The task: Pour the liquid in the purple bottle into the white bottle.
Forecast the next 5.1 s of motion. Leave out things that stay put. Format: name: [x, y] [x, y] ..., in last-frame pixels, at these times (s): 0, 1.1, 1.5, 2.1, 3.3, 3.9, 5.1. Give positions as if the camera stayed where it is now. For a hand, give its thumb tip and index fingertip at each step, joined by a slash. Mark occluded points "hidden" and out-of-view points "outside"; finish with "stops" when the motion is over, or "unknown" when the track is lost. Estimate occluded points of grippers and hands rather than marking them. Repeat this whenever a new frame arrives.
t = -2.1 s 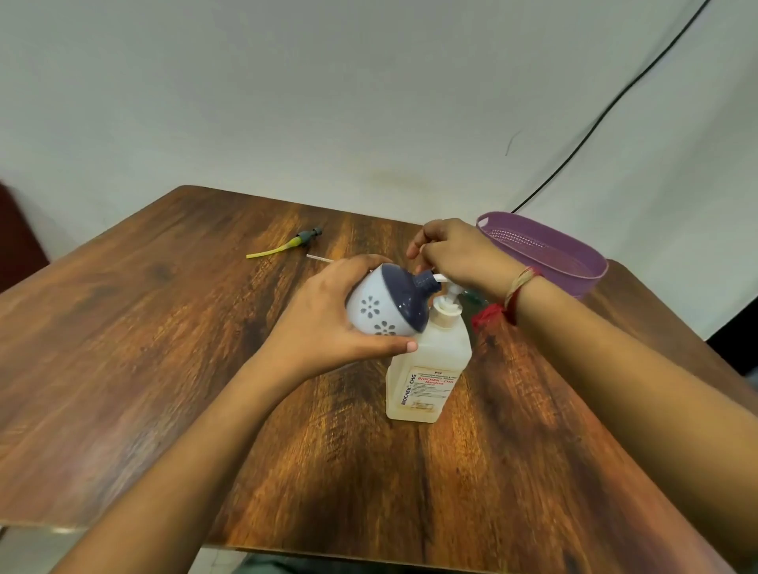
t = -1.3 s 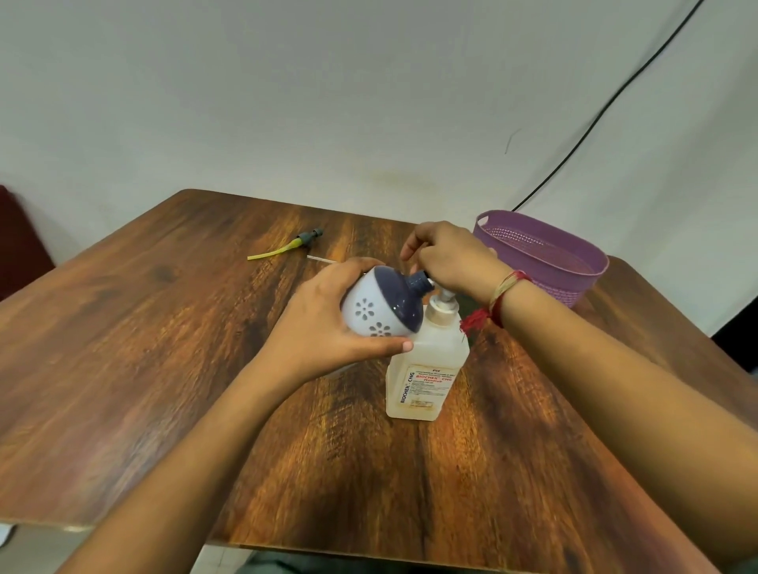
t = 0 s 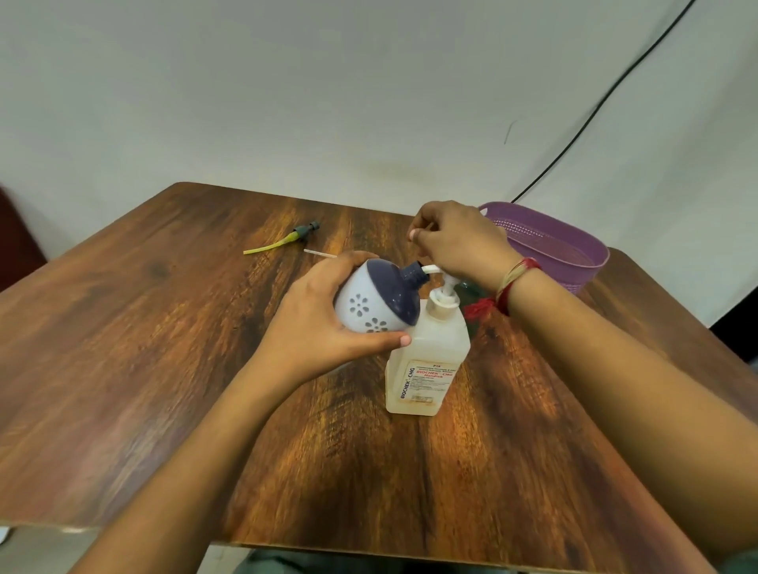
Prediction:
right hand: [414, 225]/[406, 233] [421, 233]/[396, 244] [418, 227]/[399, 238] [415, 216]/[405, 222] [420, 235]/[395, 245] [423, 235]/[400, 244] [421, 247]/[402, 257]

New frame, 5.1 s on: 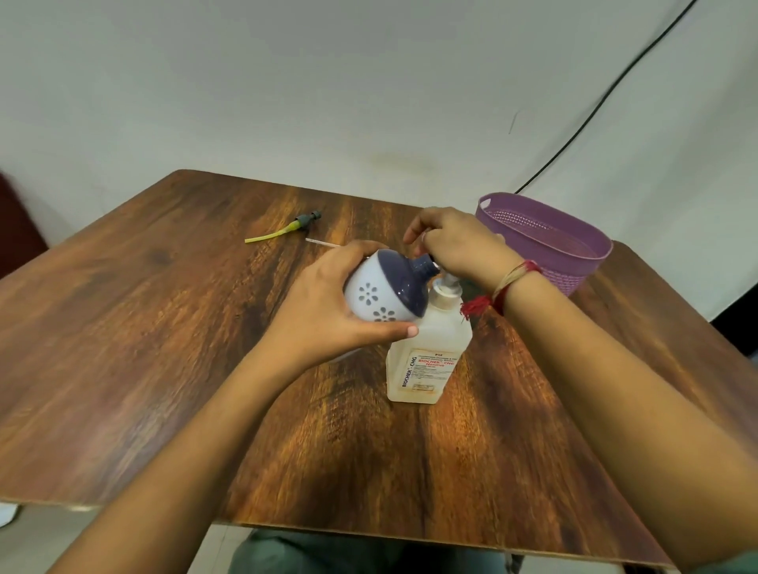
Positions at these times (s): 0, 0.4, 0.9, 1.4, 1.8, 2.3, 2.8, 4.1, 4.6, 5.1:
right hand: [423, 238]/[404, 247] [424, 232]/[402, 239] [428, 232]/[406, 239] [426, 229]/[408, 236] [422, 235]/[403, 242] [424, 232]/[400, 242] [421, 227]/[400, 239] [420, 230]/[398, 241] [413, 220]/[398, 233] [415, 210]/[394, 216]

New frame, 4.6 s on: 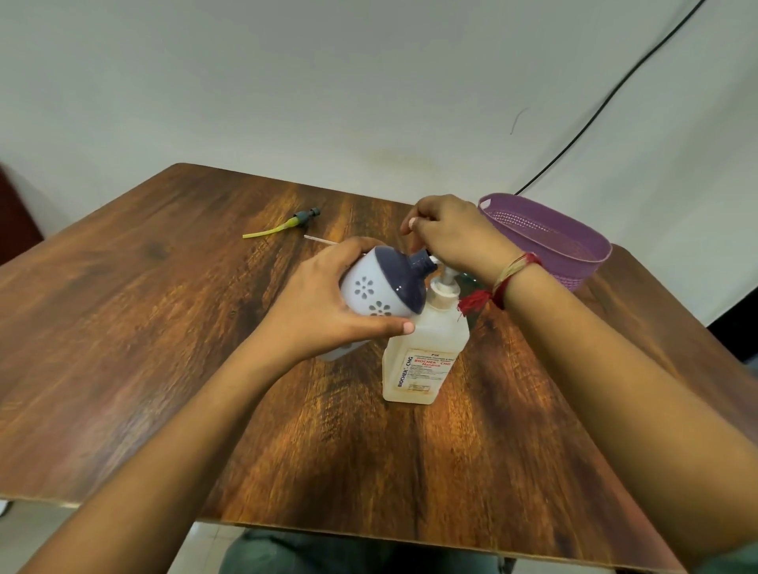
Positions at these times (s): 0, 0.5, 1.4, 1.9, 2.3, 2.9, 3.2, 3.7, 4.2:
right hand: [413, 218]/[398, 231] [415, 208]/[395, 213] [406, 216]/[404, 240] [404, 216]/[403, 234] [404, 220]/[404, 240] [409, 228]/[399, 246] [399, 217]/[406, 234] [405, 222]/[400, 242] [413, 228]/[404, 248]

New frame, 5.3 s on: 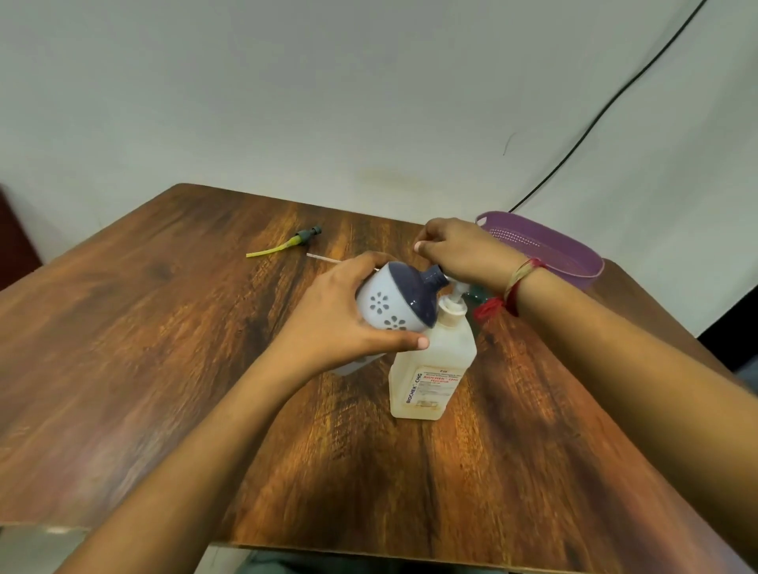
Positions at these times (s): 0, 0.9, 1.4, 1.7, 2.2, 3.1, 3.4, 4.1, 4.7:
left hand: [430, 336]/[403, 268] [431, 334]/[405, 266] [431, 337]/[405, 270] [431, 336]/[405, 271] [432, 334]/[405, 267] [428, 330]/[409, 268] [428, 336]/[409, 277] [440, 331]/[418, 277] [436, 335]/[415, 279]
right hand: [416, 239]/[412, 244] [414, 234]/[415, 249] [418, 239]/[412, 253] [422, 239]/[413, 255] [420, 241]/[411, 259] [420, 246]/[408, 262] [423, 255]/[408, 266] [415, 238]/[405, 252] [423, 258]/[401, 262]

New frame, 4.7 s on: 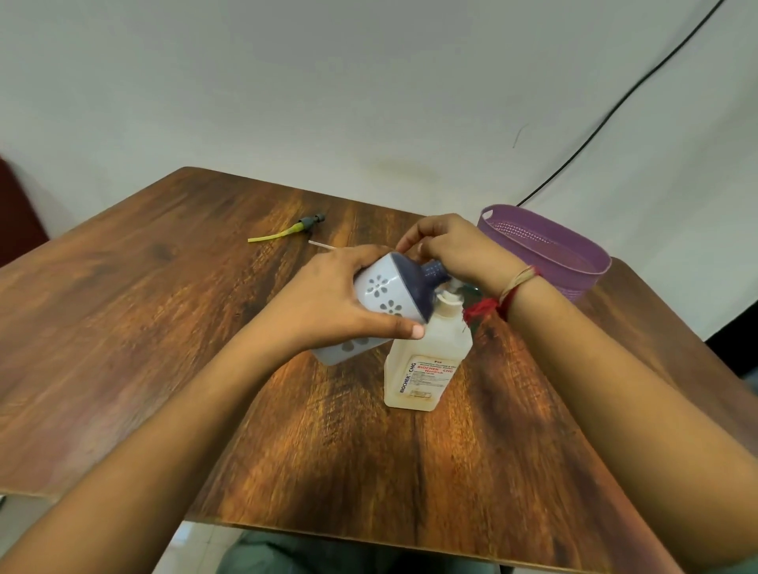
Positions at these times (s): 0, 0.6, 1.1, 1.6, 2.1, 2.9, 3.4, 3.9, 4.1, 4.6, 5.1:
left hand: [427, 322]/[412, 268] [429, 324]/[406, 277] [427, 317]/[409, 271] [427, 309]/[406, 270] [425, 313]/[402, 271] [422, 310]/[404, 272] [419, 306]/[401, 270] [419, 310]/[401, 272] [421, 317]/[409, 279] [420, 312]/[405, 271] [418, 309]/[403, 266]

